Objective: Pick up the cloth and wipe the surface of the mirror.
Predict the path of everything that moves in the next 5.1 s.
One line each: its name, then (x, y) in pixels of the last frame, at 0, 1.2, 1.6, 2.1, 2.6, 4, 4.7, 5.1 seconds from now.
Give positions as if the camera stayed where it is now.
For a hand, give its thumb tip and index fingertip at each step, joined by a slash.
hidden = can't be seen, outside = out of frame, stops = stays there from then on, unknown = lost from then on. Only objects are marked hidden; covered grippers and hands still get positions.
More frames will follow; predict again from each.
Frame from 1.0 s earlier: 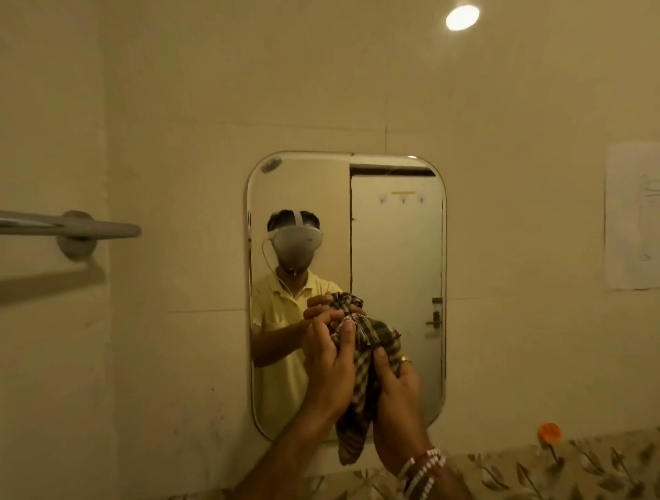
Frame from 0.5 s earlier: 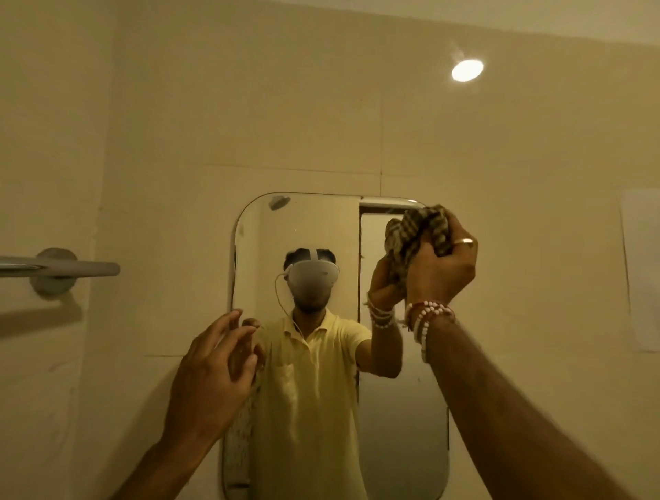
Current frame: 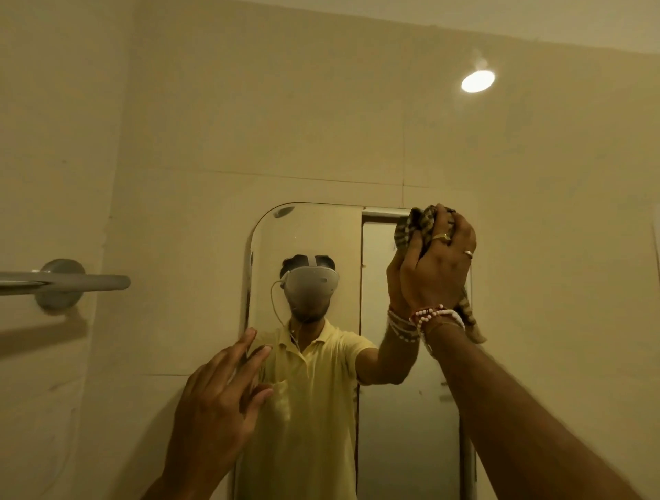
checkered cloth: (431, 227) (370, 250) (418, 254) (268, 298) (459, 308) (295, 374) (452, 405) (265, 429)
left hand: (273, 385)/(261, 350) (268, 391)/(259, 349) (267, 392)/(257, 349) (265, 390)/(257, 351) (264, 389)/(258, 347) (229, 371)/(251, 338) (253, 388)/(253, 348) (217, 413)/(223, 371)
right hand: (416, 232)/(439, 206) (372, 265)/(385, 233) (395, 264)/(423, 238) (274, 322)/(262, 288) (439, 317)/(463, 292) (281, 408)/(283, 359) (439, 418)/(465, 392) (259, 465)/(265, 413)

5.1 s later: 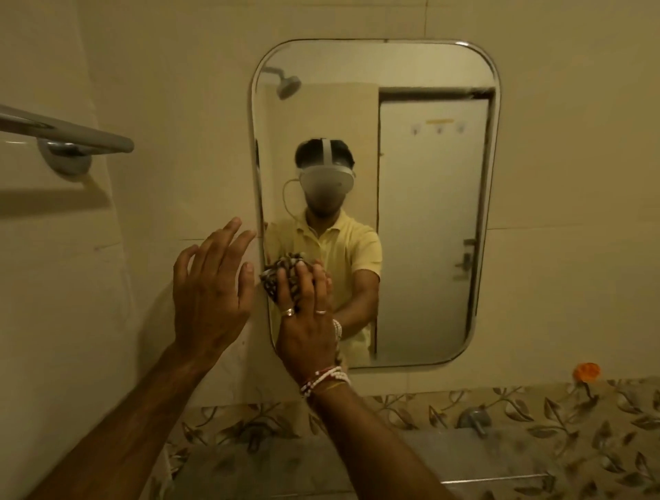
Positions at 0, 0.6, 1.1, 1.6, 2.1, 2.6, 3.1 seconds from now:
checkered cloth: (290, 280) (462, 288) (303, 323) (405, 335) (479, 343) (528, 365) outside
left hand: (245, 265)/(244, 231) (294, 288)/(290, 252) (269, 299)/(261, 263) (324, 310)/(316, 273) (379, 326)/(370, 289) (443, 353)/(434, 313) (651, 475)/(643, 424)
right hand: (289, 308)/(288, 267) (446, 303)/(473, 277) (298, 351)/(299, 315) (393, 353)/(413, 325) (467, 359)/(493, 331) (524, 382)/(551, 346) outside

